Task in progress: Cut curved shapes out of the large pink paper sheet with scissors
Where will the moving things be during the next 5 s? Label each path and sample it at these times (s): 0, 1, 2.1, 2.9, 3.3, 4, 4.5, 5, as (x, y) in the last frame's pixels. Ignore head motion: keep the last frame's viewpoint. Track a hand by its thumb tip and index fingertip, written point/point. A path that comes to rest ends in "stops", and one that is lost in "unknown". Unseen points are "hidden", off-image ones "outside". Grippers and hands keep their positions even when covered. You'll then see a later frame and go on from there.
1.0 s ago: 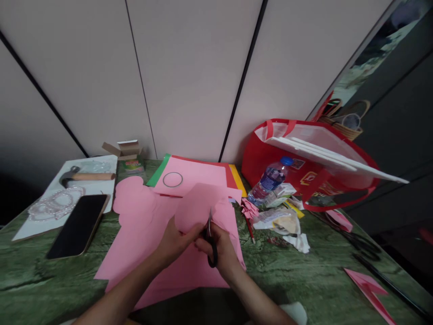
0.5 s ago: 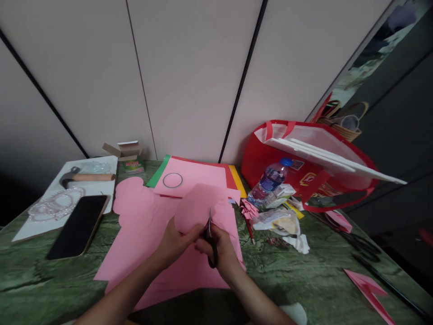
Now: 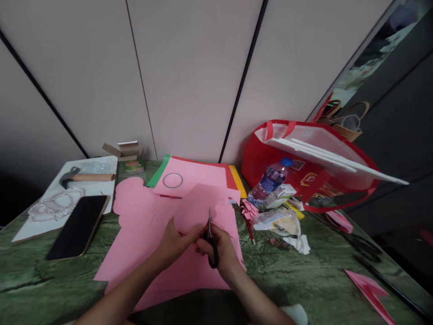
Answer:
left hand: (202, 225)/(203, 236) (201, 224)/(204, 230) (202, 224)/(199, 218) (201, 224)/(200, 228) (199, 224)/(199, 228) (195, 220)/(195, 223) (201, 225)/(200, 223) (203, 225)/(203, 224)

